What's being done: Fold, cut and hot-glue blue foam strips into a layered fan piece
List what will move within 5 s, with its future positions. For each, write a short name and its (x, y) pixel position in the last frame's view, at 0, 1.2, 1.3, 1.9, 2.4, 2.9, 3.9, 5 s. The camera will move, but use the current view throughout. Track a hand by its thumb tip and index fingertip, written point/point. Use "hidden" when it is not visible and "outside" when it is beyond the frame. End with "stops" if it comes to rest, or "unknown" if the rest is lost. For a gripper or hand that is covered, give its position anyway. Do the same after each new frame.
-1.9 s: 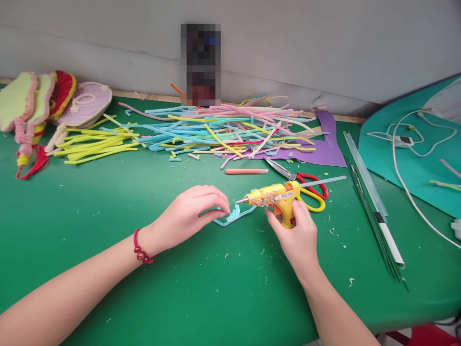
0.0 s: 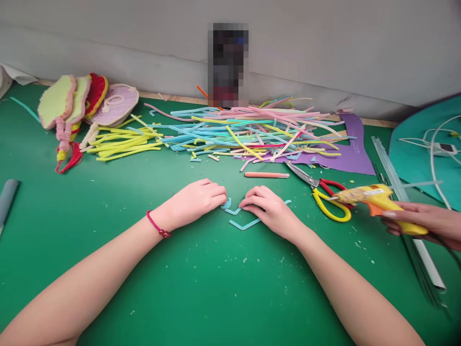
blue layered fan piece: (227, 204) (224, 207) (224, 207) (222, 205) (195, 212) stops
short bent blue strip: (234, 212) (230, 215) (229, 215) (226, 215) (194, 221) (193, 218) (193, 214) (195, 213)
left hand: (221, 200)/(222, 204) (222, 202)/(220, 207) (222, 202)/(220, 207) (219, 199)/(218, 204) (192, 208)/(192, 212) (188, 207)/(194, 210) (192, 210)/(195, 208) (192, 216)/(196, 209)
right hand: (244, 206)/(239, 209) (242, 208)/(235, 208) (243, 208)/(236, 209) (240, 207)/(235, 211) (211, 210)/(209, 214) (210, 208)/(208, 212) (210, 207)/(206, 209) (211, 206)/(203, 207)

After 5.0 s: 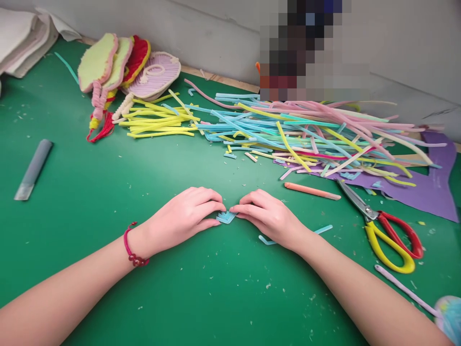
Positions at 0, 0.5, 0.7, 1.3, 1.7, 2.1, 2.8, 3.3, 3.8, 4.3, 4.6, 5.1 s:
left hand: (218, 221)/(223, 212) (218, 218)/(222, 213) (218, 219)/(222, 212) (216, 218)/(220, 212) (216, 216)/(219, 213) (217, 217)/(220, 212) (216, 216)/(218, 213) (217, 217)/(220, 212) (216, 215)/(219, 212) (219, 220)/(228, 209) (232, 266)/(236, 242) (232, 267)/(234, 238)

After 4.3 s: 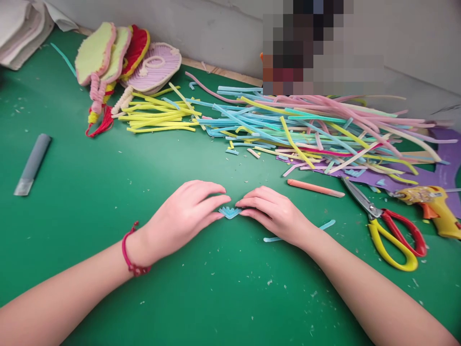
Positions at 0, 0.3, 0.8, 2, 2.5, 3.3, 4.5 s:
left hand: (221, 217)/(230, 206) (233, 263)/(237, 239) (234, 263)/(235, 235) (238, 264)/(236, 231) (244, 274)/(237, 231) (248, 276)/(239, 225) (229, 229)/(239, 208)
right hand: (244, 213)/(237, 209) (246, 209)/(237, 210) (245, 212)/(232, 213) (246, 209)/(234, 209) (247, 209)/(235, 209) (248, 207)/(236, 208) (254, 219)/(246, 213)

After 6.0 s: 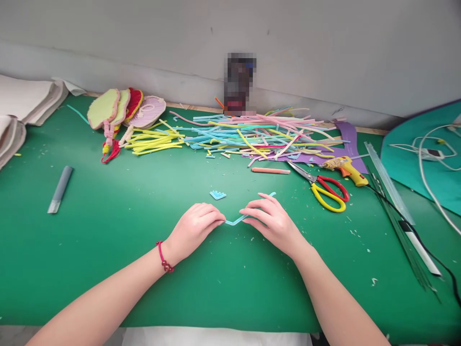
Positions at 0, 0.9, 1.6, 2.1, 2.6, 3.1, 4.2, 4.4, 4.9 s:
long bent blue strip: (243, 218) (236, 240) (244, 227) (248, 225) stops
left hand: (222, 221)/(223, 223) (229, 248)/(229, 251) (211, 185)/(212, 185) (218, 191)/(216, 191) (218, 190)/(214, 192) (220, 186)/(217, 186) (213, 186)/(212, 193) stops
right hand: (248, 218)/(242, 215) (241, 238)/(238, 238) (255, 223)/(251, 228) (258, 222)/(254, 226) stops

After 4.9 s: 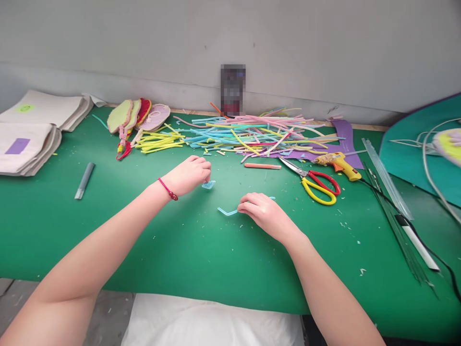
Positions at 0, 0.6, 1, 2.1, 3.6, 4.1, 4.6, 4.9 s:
blue layered fan piece: (208, 185) (226, 197) (226, 197) (226, 198) (227, 198) (223, 196) stops
long bent blue strip: (236, 211) (232, 210) (222, 200) (228, 185) (238, 187) stops
red and yellow scissors: (306, 177) (306, 177) (306, 177) (306, 177) (308, 177) (329, 174) (273, 190) (282, 187)
left hand: (206, 179)/(205, 183) (223, 190)/(229, 191) (218, 185)/(223, 189) (224, 204)/(226, 197) (224, 196)/(226, 195) (218, 190)/(223, 190) (219, 191)/(219, 189) (226, 205)/(223, 193)
right hand: (244, 208)/(240, 213) (241, 208)/(238, 213) (235, 204)/(233, 209) (240, 197)/(236, 200) (315, 192)/(315, 179) (312, 181)/(328, 187) (273, 186)/(270, 205) (290, 186)/(270, 204)

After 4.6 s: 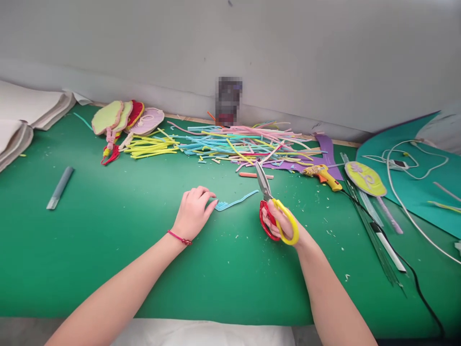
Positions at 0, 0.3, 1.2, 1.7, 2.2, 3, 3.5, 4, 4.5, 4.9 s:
red and yellow scissors: (269, 201) (278, 198) (270, 227) (261, 224) (262, 222) (263, 225) (270, 220) (279, 194) (275, 195) (275, 195)
left hand: (216, 200)/(215, 199) (222, 215)/(219, 202) (219, 212)/(221, 201) (218, 207)/(220, 202) (218, 208)/(220, 203) (218, 207)/(220, 203) (219, 207)/(220, 203) (218, 209)/(221, 202) (218, 208)/(221, 201) (217, 203)/(220, 199)
right hand: (270, 197)/(266, 215) (286, 197)/(266, 215) (264, 228)/(283, 249) (254, 226)/(277, 245) (253, 229)/(278, 238) (250, 231)/(277, 239) (260, 225)/(288, 240) (280, 204)/(290, 207) (244, 201)/(240, 201) (231, 203)/(228, 205)

